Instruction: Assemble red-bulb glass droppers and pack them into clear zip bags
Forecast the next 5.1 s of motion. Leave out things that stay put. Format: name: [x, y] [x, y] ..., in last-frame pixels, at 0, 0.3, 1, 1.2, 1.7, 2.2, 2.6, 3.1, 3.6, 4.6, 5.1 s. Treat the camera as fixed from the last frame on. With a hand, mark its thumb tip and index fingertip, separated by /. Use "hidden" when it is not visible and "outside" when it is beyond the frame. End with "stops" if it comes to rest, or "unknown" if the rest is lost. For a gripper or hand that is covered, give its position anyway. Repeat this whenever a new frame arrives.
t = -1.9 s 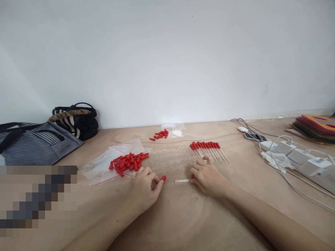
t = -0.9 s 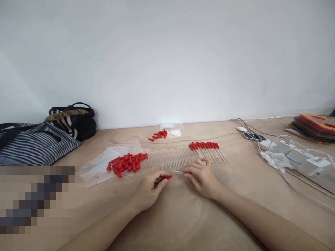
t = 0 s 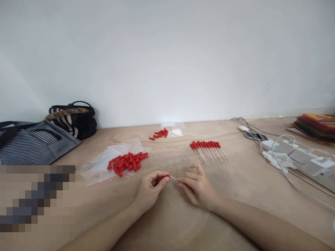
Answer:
red rubber bulb: [163, 179] [164, 182] [163, 184] [162, 181] [198, 146] hidden hidden hidden hidden hidden hidden
clear glass dropper tube: [180, 181] [181, 182] [180, 180] [180, 180] [206, 154] hidden hidden hidden hidden hidden hidden
red rubber bulb: hidden hidden hidden hidden hidden hidden hidden hidden [137, 166] [164, 177] [163, 175]
clear glass dropper tube: hidden hidden hidden hidden hidden hidden hidden hidden [189, 153] [186, 173] [180, 178]
left hand: [169, 178]/[170, 176] [170, 183]/[171, 180] [171, 184]/[171, 183] [171, 186]/[169, 171] [150, 167]/[150, 167] [141, 162]/[140, 161] [143, 165]/[136, 164] [139, 161]/[136, 163] [143, 162]/[141, 165] [167, 178]/[168, 179] [165, 177]/[167, 175]
right hand: [183, 184]/[177, 184] [187, 182]/[180, 184] [183, 181]/[177, 184] [180, 179]/[176, 182] [206, 149]/[206, 156] [198, 150]/[199, 153] [192, 157]/[196, 160] [189, 154]/[193, 158] [189, 151]/[191, 155] [189, 173]/[189, 175] [183, 179]/[179, 179]

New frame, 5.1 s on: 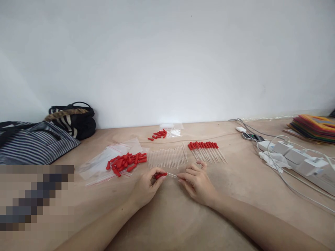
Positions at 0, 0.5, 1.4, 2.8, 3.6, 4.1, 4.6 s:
red rubber bulb: [161, 175] [160, 179] [162, 186] [204, 143] hidden hidden hidden
clear glass dropper tube: [178, 178] [177, 181] [179, 183] [211, 151] hidden hidden hidden
red rubber bulb: hidden hidden hidden hidden [146, 161] [163, 188] [161, 185]
clear glass dropper tube: hidden hidden hidden hidden hidden [186, 155] [184, 146]
left hand: [163, 177]/[165, 176] [164, 180]/[165, 179] [170, 187]/[171, 187] [140, 162]/[139, 159] [144, 162]/[146, 163] [167, 197]/[167, 194] [163, 187]/[167, 185]
right hand: [181, 179]/[177, 179] [181, 182]/[176, 183] [185, 180]/[178, 183] [209, 149]/[209, 153] [194, 156]/[196, 159] [185, 148]/[189, 149] [185, 149]/[186, 152]

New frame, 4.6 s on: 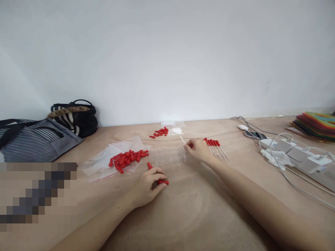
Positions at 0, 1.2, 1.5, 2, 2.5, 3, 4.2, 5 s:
red rubber bulb: [163, 182] [161, 176] [164, 179] [166, 178] [165, 178] [200, 141] hidden hidden
clear glass dropper tube: [185, 144] [178, 178] [180, 177] [181, 175] [182, 177] [207, 148] hidden hidden
red rubber bulb: [150, 166] [150, 166] [150, 166] [150, 166] [150, 166] [150, 166] [155, 170] [162, 170]
clear glass dropper tube: hidden hidden hidden hidden hidden hidden [189, 153] [178, 173]
left hand: [165, 183]/[169, 182] [168, 179]/[167, 176] [171, 181]/[170, 178] [173, 182]/[171, 175] [173, 180]/[170, 178] [151, 167]/[153, 163] [154, 171]/[157, 161] [164, 172]/[166, 169]
right hand: [187, 147]/[188, 149] [182, 181]/[178, 184] [187, 178]/[179, 179] [185, 174]/[180, 178] [184, 175]/[180, 179] [206, 147]/[204, 150] [193, 148]/[194, 149] [181, 176]/[176, 176]

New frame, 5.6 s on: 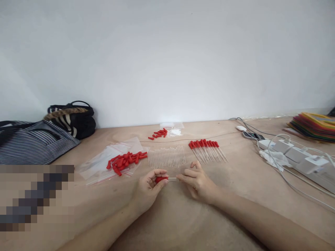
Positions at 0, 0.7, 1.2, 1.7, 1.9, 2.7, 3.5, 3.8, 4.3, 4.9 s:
red rubber bulb: [162, 179] [163, 179] [165, 180] [177, 155] [189, 146] [185, 146] stops
clear glass dropper tube: [178, 179] [179, 178] [181, 177] [188, 162] [197, 155] hidden [191, 155] stops
red rubber bulb: hidden hidden hidden hidden hidden [137, 159] [165, 182] [165, 183] [163, 176] [163, 180]
clear glass dropper tube: hidden hidden hidden hidden hidden [184, 156] [188, 165] [184, 172] [180, 179] [179, 181]
left hand: [166, 181]/[165, 174] [169, 182]/[168, 180] [172, 184]/[170, 182] [163, 177]/[162, 162] [145, 164]/[145, 160] [140, 158]/[139, 155] [162, 181]/[163, 183] [167, 182]/[169, 185] [165, 178]/[166, 174] [167, 183]/[169, 178]
right hand: [186, 179]/[177, 182] [184, 178]/[179, 181] [185, 177]/[179, 180] [192, 164]/[189, 166] [197, 153]/[197, 158] [185, 152]/[187, 154] [191, 166]/[191, 169] [188, 174]/[188, 176] [184, 182]/[180, 183] [186, 183]/[180, 187]

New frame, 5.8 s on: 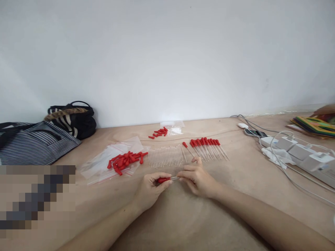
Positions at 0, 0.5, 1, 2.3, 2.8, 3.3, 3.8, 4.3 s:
red rubber bulb: [164, 180] [189, 144] hidden hidden hidden hidden hidden hidden
clear glass dropper tube: [181, 178] [197, 152] hidden hidden hidden hidden hidden hidden
red rubber bulb: hidden hidden [138, 159] [164, 175] [162, 177] [163, 182] [164, 182] [189, 144]
clear glass dropper tube: hidden hidden [185, 154] [180, 174] [178, 179] [180, 180] [180, 179] [197, 153]
left hand: [171, 182]/[172, 177] [141, 161]/[140, 158] [141, 159]/[136, 162] [166, 176]/[168, 176] [166, 176]/[169, 179] [168, 181]/[170, 184] [168, 182]/[170, 185] [150, 166]/[152, 163]
right hand: [182, 178]/[177, 180] [194, 147]/[196, 153] [186, 148]/[189, 153] [185, 177]/[177, 175] [181, 183]/[176, 184] [186, 180]/[176, 183] [183, 178]/[175, 181] [194, 153]/[194, 157]

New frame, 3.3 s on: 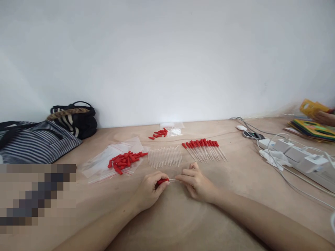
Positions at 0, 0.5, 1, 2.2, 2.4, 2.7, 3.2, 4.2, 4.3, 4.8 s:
red rubber bulb: [163, 181] [163, 182] [188, 145] hidden hidden hidden hidden hidden hidden hidden
clear glass dropper tube: [179, 180] [179, 179] [196, 154] hidden hidden hidden hidden hidden hidden hidden
red rubber bulb: hidden hidden hidden [154, 174] [166, 182] [163, 180] [159, 176] [159, 176] [160, 177] [161, 179]
clear glass dropper tube: hidden hidden hidden hidden [182, 155] [183, 154] [184, 149] [176, 179] stops
left hand: [167, 180]/[169, 184] [168, 181]/[169, 185] [150, 166]/[151, 163] [154, 178]/[158, 178] [162, 191]/[166, 197] [160, 189]/[173, 188] [161, 178]/[162, 179] [164, 177]/[165, 176] [165, 178]/[166, 176] [167, 182]/[168, 178]
right hand: [185, 179]/[175, 183] [182, 178]/[174, 181] [193, 154]/[193, 157] [180, 151]/[182, 150] [181, 152]/[182, 150] [181, 152]/[183, 151] [183, 147]/[183, 151] [178, 181]/[176, 184] [178, 183]/[176, 186] [180, 184]/[177, 186]

